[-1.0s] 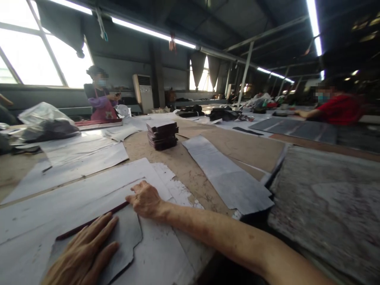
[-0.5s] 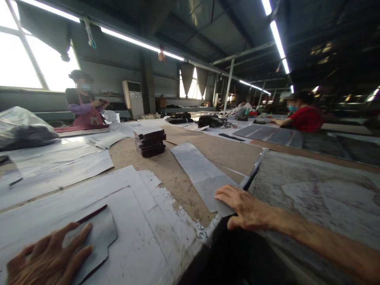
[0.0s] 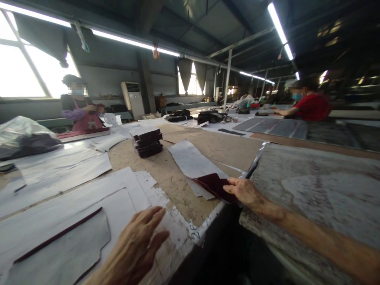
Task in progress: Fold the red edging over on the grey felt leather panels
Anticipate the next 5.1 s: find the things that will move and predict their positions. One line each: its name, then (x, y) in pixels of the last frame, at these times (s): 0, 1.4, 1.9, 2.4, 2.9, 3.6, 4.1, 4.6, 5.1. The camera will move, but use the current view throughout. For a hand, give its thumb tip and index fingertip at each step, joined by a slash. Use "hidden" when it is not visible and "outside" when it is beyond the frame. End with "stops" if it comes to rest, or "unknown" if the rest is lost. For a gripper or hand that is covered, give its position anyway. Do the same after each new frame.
grey felt panel with red edging: (62, 253) (62, 253) (70, 245) (97, 222) stops
grey felt panel with red edging: (215, 185) hidden hidden outside outside outside outside outside outside
left hand: (163, 228)/(167, 208) (200, 215)/(200, 198) (61, 276)/(75, 254) (74, 256)/(80, 240) outside/(89, 255) (72, 269)/(92, 258) (68, 281)/(90, 269) (56, 279)/(74, 274) outside/(70, 275)

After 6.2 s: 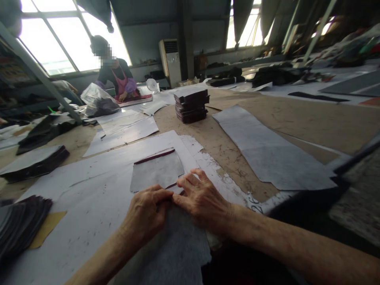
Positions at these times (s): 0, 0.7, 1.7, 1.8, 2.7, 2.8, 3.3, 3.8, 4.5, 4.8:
grey felt panel with red edging: (169, 247) (175, 239) (178, 240) (178, 240) (169, 233) (160, 236) (153, 233) (153, 232) (154, 234) (152, 238)
left hand: (168, 199)/(179, 199) (169, 201)/(187, 193) (169, 214)/(191, 194) (169, 214)/(192, 194) (128, 213)/(133, 195) (127, 214)/(133, 194) (127, 214)/(138, 196) (125, 222)/(134, 216) (124, 227)/(132, 220) (123, 219)/(135, 213)
right hand: (181, 198)/(174, 196) (206, 203)/(193, 198) (203, 198)/(191, 192) (201, 201)/(190, 194) unknown

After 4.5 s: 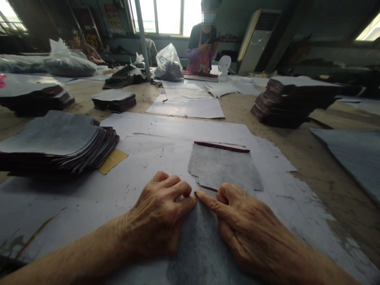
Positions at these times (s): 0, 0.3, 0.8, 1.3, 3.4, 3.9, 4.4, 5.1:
grey felt panel with red edging: (208, 245) (208, 251) (217, 262) (210, 251) (225, 167) stops
left hand: (180, 214)/(190, 212) (182, 206)/(196, 206) (189, 198)/(194, 185) (196, 206)/(204, 208) unknown
right hand: (221, 215)/(196, 192) (223, 214)/(201, 187) (221, 215)/(208, 196) (218, 218)/(213, 214) outside unknown

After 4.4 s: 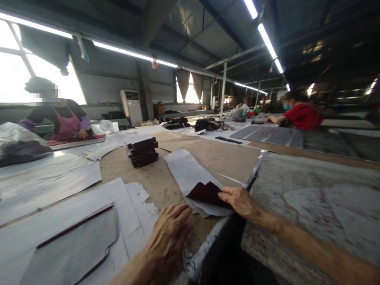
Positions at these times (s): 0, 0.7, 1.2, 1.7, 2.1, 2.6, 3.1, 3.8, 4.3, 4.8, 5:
grey felt panel with red edging: (209, 194) (212, 198) (193, 206) (154, 220) outside outside outside outside outside outside outside
left hand: (191, 222)/(197, 210) (205, 222)/(210, 209) (207, 220)/(206, 221) (132, 188)/(156, 205) outside outside outside outside outside outside outside
right hand: (218, 189)/(222, 197) (211, 196)/(216, 205) unknown

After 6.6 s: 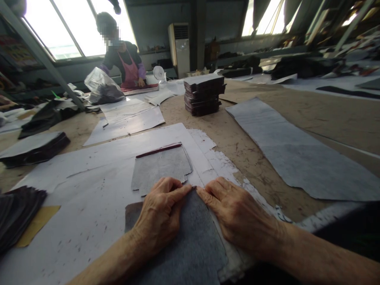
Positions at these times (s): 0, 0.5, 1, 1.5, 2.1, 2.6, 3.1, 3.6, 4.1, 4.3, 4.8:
grey felt panel with red edging: (184, 237) (184, 236) (184, 236) (179, 242) (165, 252) (162, 249) (157, 247) (150, 250) (148, 245) stops
left hand: (183, 195)/(196, 189) (181, 203)/(198, 192) (181, 208)/(198, 193) (155, 212)/(172, 201) (136, 208)/(151, 198) (128, 210)/(143, 207) (127, 214)/(142, 210) (125, 251)/(139, 237) (126, 260)/(137, 245) (125, 258)/(138, 239) (125, 258)/(137, 239)
right hand: (211, 202)/(197, 193) (211, 200)/(198, 193) (211, 197)/(194, 186) (213, 190)/(197, 187) (193, 207)/(177, 197) (186, 193)/(176, 193) (152, 211)/(148, 215) (153, 209)/(144, 208) (142, 209)/(127, 210) (141, 211)/(126, 210) (144, 207)/(126, 204)

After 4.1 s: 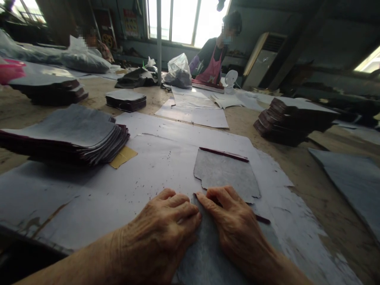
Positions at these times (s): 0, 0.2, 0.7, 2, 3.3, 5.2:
grey felt panel with red edging: (217, 245) (217, 244) (216, 245) (211, 236) (213, 190) (229, 176)
left hand: (193, 243)/(203, 236) (193, 241)/(205, 231) (193, 241)/(204, 231) (190, 205)/(190, 210) (206, 154)/(205, 156) (230, 187)/(232, 173)
right hand: (212, 205)/(195, 195) (212, 208)/(195, 195) (214, 205)/(197, 190) (232, 210)/(229, 216) (235, 163)/(234, 166) outside

